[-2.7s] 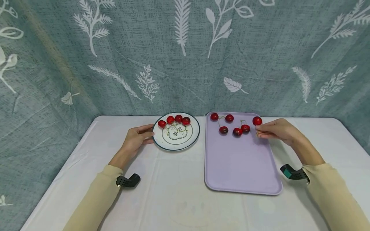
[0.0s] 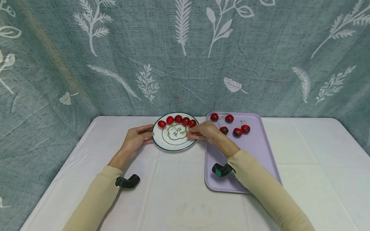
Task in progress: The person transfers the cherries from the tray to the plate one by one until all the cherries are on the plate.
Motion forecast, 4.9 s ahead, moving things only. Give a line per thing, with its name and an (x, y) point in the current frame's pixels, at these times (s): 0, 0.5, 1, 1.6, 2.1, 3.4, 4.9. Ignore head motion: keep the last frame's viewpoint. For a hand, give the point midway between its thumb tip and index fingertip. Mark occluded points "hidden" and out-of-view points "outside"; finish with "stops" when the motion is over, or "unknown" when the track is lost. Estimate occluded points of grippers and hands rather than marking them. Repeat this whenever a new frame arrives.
red cherry: (245, 129) (245, 129) (245, 129) (245, 129) (245, 129) (241, 115) (183, 131)
right hand: (182, 130) (184, 129) (204, 115) (236, 117) (239, 122) (239, 114) (184, 131)

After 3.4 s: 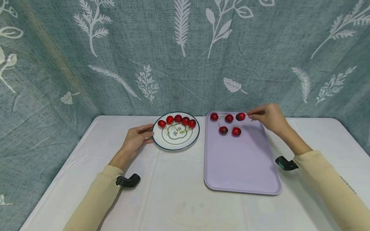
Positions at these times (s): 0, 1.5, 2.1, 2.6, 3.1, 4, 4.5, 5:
red cherry: (241, 117) (182, 132) (167, 135) (159, 132) stops
right hand: (239, 115) (183, 131) (168, 132) (161, 132) (161, 127) (163, 124) (176, 120) (209, 116)

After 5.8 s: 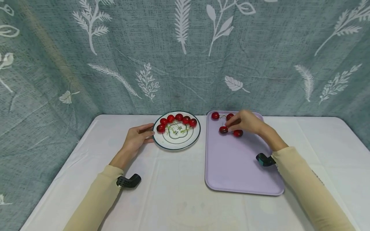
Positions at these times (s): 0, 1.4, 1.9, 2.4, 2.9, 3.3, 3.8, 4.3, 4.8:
red cherry: (238, 133) (241, 136) (232, 134) (214, 127) (198, 125) (182, 134) (168, 137) (162, 137) (164, 137)
right hand: (219, 128) (230, 127) (226, 122) (214, 116) (199, 117) (183, 125) (168, 129) (163, 129) (164, 129)

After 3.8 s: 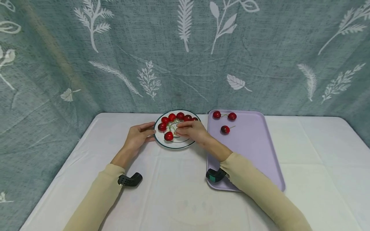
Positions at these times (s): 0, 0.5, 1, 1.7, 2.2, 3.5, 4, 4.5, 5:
right hand: (170, 127) (165, 127) (165, 128) (163, 132) (165, 130) (223, 119) (228, 124) (227, 127) (228, 119)

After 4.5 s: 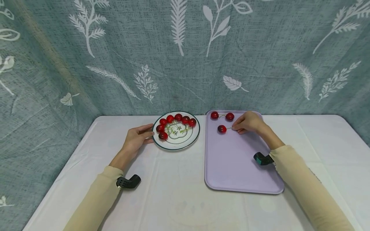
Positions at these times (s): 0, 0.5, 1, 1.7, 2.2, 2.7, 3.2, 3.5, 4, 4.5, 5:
red cherry: (222, 129) (223, 125) (231, 125) (217, 130) (202, 135) (187, 140) (175, 141) stops
right hand: (224, 128) (226, 119) (226, 113) (212, 116) (196, 121) (181, 126) (170, 127) (169, 130) (166, 129) (166, 131) (169, 135)

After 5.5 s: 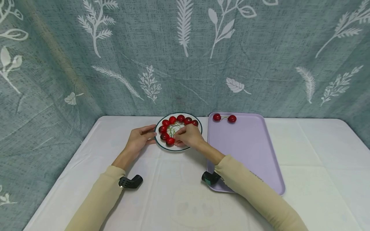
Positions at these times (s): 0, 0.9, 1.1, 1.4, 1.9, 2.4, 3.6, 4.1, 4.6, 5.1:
red cherry: (232, 119) (232, 119) (232, 119) (232, 119) (233, 120) (231, 126) (227, 126) (211, 130) (198, 134) (184, 142)
right hand: (167, 137) (183, 123) (192, 117) (209, 108) (219, 110) (223, 117) (221, 118) (205, 121) (193, 125) (181, 133)

